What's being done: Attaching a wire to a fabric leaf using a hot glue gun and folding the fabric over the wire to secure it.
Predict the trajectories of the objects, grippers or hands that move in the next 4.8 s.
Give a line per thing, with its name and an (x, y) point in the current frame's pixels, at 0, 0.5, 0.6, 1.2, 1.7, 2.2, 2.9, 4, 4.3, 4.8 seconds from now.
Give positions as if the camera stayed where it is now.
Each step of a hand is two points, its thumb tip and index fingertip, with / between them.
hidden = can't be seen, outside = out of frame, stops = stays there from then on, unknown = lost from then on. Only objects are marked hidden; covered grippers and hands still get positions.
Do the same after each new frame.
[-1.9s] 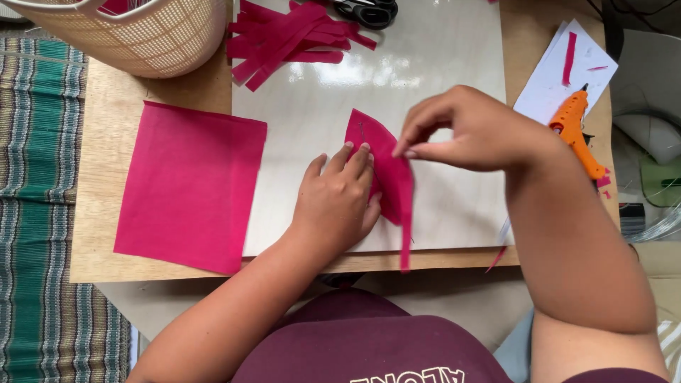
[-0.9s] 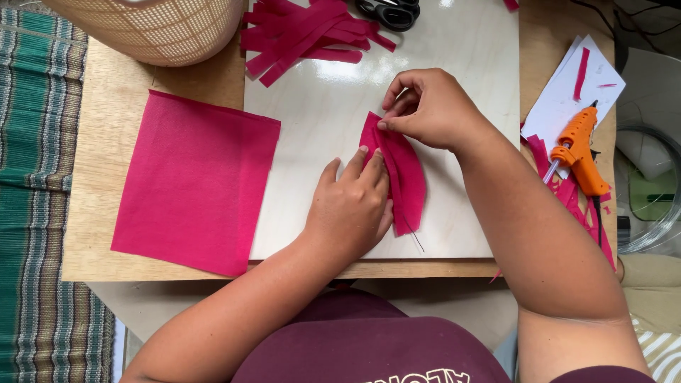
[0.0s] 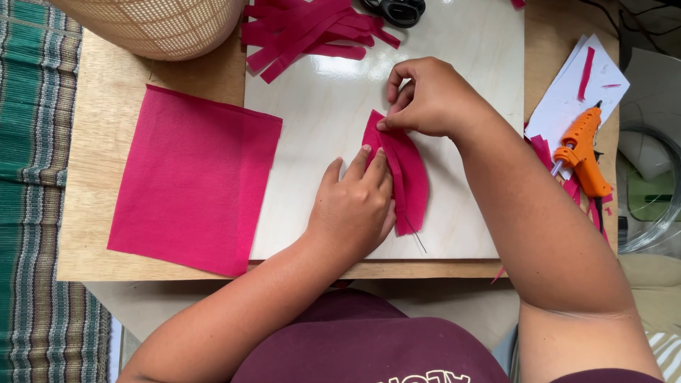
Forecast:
thin metal wire: (408, 219) (408, 219) (408, 219) (408, 219) (408, 219) (388, 182) stops
left hand: (386, 201)/(381, 166) (385, 199)/(380, 166) (385, 200)/(381, 167) (386, 197)/(382, 164) (387, 193)/(383, 161) (384, 193)/(381, 158) (378, 195)/(386, 147) stops
right hand: (390, 130)/(395, 110) (390, 122)/(394, 104) (388, 125)/(395, 105) (389, 127)/(395, 108) (431, 176)/(435, 159) (406, 218)/(413, 195) (416, 221)/(412, 188) (424, 230)/(424, 220) stops

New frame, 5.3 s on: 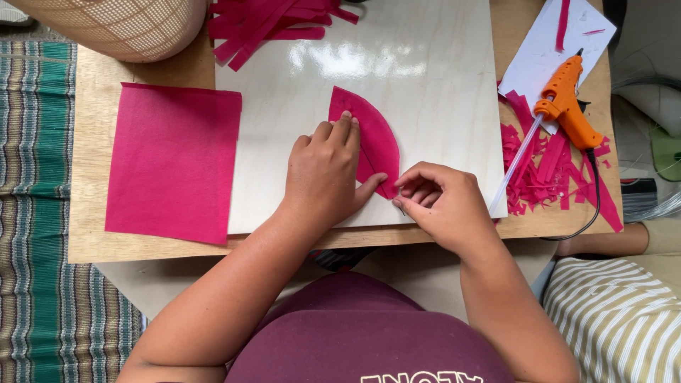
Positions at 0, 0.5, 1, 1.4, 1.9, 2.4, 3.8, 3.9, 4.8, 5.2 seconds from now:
pink fabric leaf: (369, 144) (368, 143) (367, 145) (367, 144) (368, 143) (370, 142) (373, 155) (369, 153) (358, 154) (359, 156)
narrow pink fabric strip: (370, 152) (371, 151) (369, 154) (369, 152) (371, 153) (375, 154) (381, 152) (373, 142) (327, 93) (255, 64)
left hand: (377, 176)/(352, 124) (376, 178)/(351, 126) (370, 176)/(349, 128) (373, 175)/(350, 127) (376, 174)/(350, 127) (378, 176)/(352, 125) (347, 142)/(357, 126) (344, 126)/(354, 119) (299, 108)/(310, 87) (302, 112)/(314, 115)
right hand: (401, 204)/(398, 190) (396, 205)/(390, 188) (395, 205)/(389, 186) (394, 204)/(389, 187) (396, 205)/(390, 193) (398, 203)/(392, 191) (416, 198)/(406, 177) (417, 198)/(404, 177) (417, 195)/(398, 179) (418, 194)/(400, 185)

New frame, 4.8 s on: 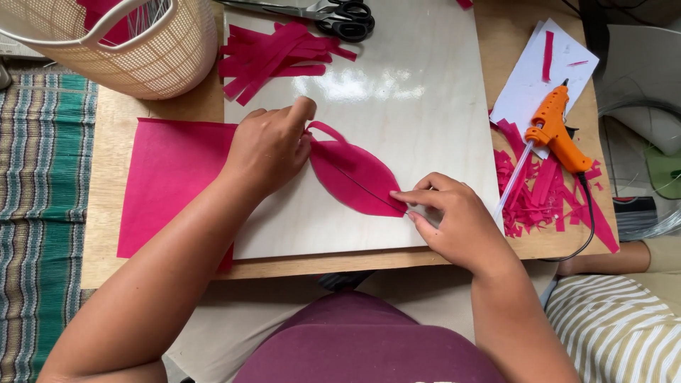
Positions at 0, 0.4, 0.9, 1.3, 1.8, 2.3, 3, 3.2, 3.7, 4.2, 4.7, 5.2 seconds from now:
narrow pink fabric strip: (322, 128) (257, 106) (297, 109) stops
left hand: (299, 135)/(309, 117) (302, 140)/(312, 142) (299, 159)/(310, 159) (301, 174)/(312, 162) (312, 191)/(318, 158) (317, 199)/(320, 156) (333, 216)/(343, 168) (335, 218)/(344, 170) (341, 220)/(346, 170) (348, 234)/(356, 171) (346, 226)/(359, 169) (343, 224)/(360, 169)
right hand: (414, 216)/(395, 201) (415, 215)/(397, 206) (415, 215)/(399, 206) (416, 217)/(411, 210) (414, 211)/(412, 210) (411, 207)/(412, 212) (415, 209)/(409, 210) (420, 207)/(412, 209) (421, 204)/(414, 208) (423, 212)/(414, 208) (419, 219)/(411, 214) (427, 222)/(417, 214)

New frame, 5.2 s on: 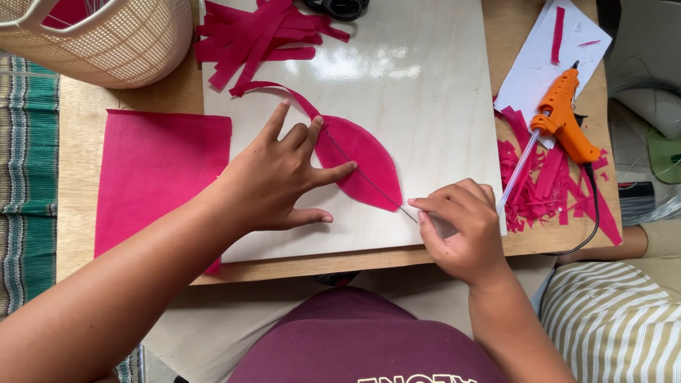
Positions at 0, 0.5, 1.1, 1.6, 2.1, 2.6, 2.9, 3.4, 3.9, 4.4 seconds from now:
pink fabric leaf: (359, 162) (359, 161) (360, 163) (362, 164) (363, 166) (359, 167) (354, 169) (353, 174) stops
orange hot glue gun: (558, 106) (558, 106) (560, 102) (568, 98) (636, 69) (494, 91) (373, 120) (333, 127) (331, 127) (338, 129)
right hand: (423, 215)/(412, 208) (582, 167)/(595, 126) (572, 145)/(592, 112) (571, 135)/(596, 110) (605, 114)/(652, 85) (538, 130)/(524, 126) (429, 146)/(426, 159) (393, 153)/(408, 171) (386, 155)/(403, 172) (381, 158)/(400, 175)

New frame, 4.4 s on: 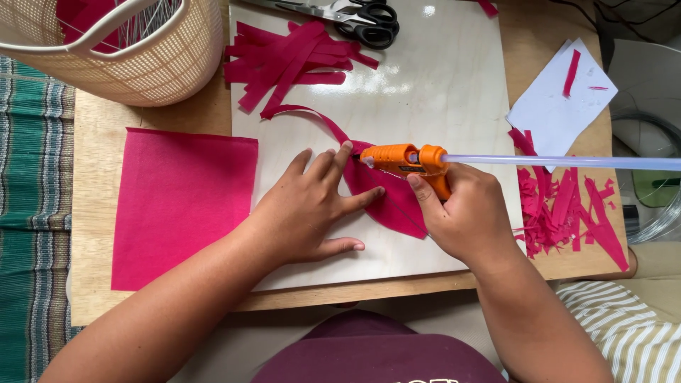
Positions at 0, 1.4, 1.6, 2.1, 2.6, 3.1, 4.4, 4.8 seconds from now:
pink fabric leaf: (387, 193) (389, 191) (388, 190) (388, 188) (383, 187) (380, 184) (376, 175) (376, 175)
thin metal wire: (394, 204) (395, 204) (394, 204) (396, 204) (396, 202) (395, 199) (387, 191) (387, 191)
orange hot glue gun: (409, 162) (416, 163) (417, 159) (420, 155) (458, 174) (470, 186) (448, 185) (449, 191)
left hand: (367, 245)/(380, 185) (367, 242)/(381, 184) (367, 242)/(382, 184) (369, 243)/(383, 184) (361, 241)/(380, 181) (361, 237)/(379, 180) (453, 278)/(465, 318) (447, 277)/(446, 326)
right hand: (416, 178)/(432, 194) (424, 178)/(440, 197) (425, 175)/(440, 194) (428, 171)/(438, 186) (461, 194)/(476, 170) (484, 217)/(506, 169) (449, 207)/(483, 167) (454, 210)/(486, 174)

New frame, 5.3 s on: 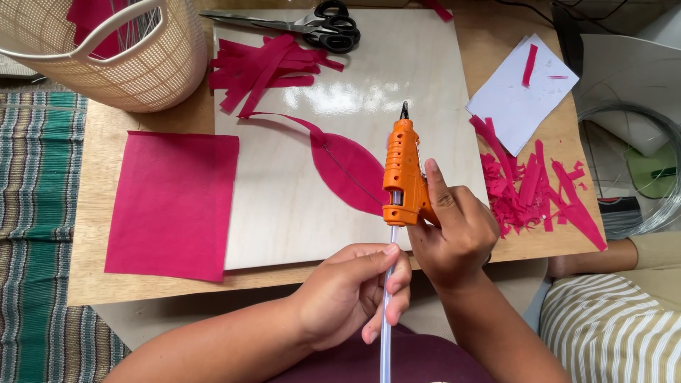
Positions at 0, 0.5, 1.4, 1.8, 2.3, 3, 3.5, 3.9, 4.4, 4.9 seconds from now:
pink fabric leaf: (351, 172) (351, 172) (351, 172) (354, 179) stops
orange hot glue gun: (402, 176) (403, 175) (403, 154) (385, 158) (369, 160) (369, 164) (370, 164) (368, 165) (371, 164) (377, 162)
left hand: (391, 246)/(387, 286) (389, 242)/(388, 282) (323, 214)/(329, 202) (316, 174)/(317, 140) (326, 178)/(314, 143) (327, 185)/(312, 142) stops
right hand: (413, 193)/(432, 161) (416, 196)/(434, 163) (401, 177)/(403, 176) (388, 171)/(388, 186) (372, 172)/(376, 190) (370, 178)/(379, 192) (370, 179)/(379, 184) (370, 180)/(379, 173) (374, 181)/(380, 177) (379, 179)/(383, 187)

